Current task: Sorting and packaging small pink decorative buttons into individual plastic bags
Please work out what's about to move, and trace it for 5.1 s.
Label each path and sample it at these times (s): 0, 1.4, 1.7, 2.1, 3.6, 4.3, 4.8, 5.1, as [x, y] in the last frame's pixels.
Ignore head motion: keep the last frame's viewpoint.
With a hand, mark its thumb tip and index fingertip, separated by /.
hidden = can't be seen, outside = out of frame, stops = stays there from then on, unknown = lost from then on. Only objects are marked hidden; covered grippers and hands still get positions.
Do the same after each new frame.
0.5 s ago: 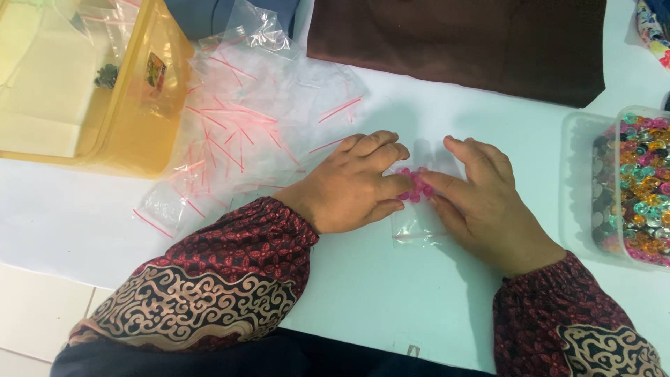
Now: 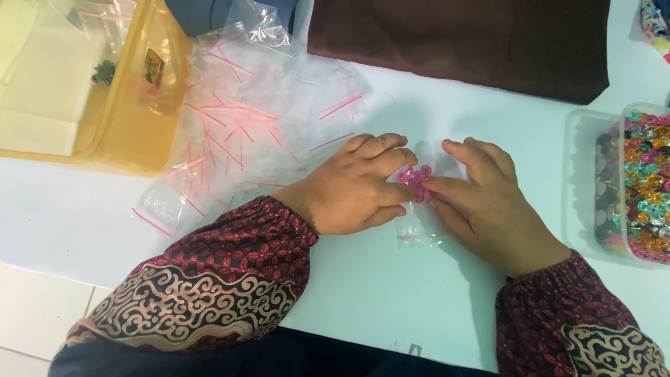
left hand: [404, 211]/[410, 199] [393, 209]/[381, 222] [400, 215]/[387, 224] [383, 213]/[384, 226] [379, 204]/[381, 222] [383, 206]/[378, 220] [394, 241]/[381, 224] [391, 251]/[387, 222]
right hand: [434, 200]/[424, 189] [437, 206]/[447, 159] [420, 230]/[427, 175] [432, 233]/[445, 164] [428, 226]/[423, 207] [445, 229]/[443, 201] stops

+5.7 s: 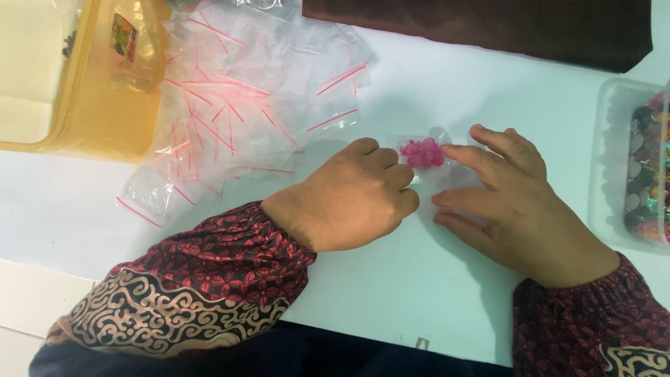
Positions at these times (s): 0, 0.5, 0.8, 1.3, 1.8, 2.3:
small clear zip bag of pink buttons: [422, 172] [423, 168] [429, 160] [337, 185] [177, 229] [10, 16]
left hand: [382, 190]/[386, 207] [382, 183]/[386, 197] [395, 183]/[399, 192] [403, 180]/[409, 195] [48, 217]/[77, 214] outside
right hand: [441, 215]/[447, 214] [454, 196]/[454, 196] [460, 183]/[464, 179] [468, 175]/[467, 182] [264, 163]/[277, 177] outside

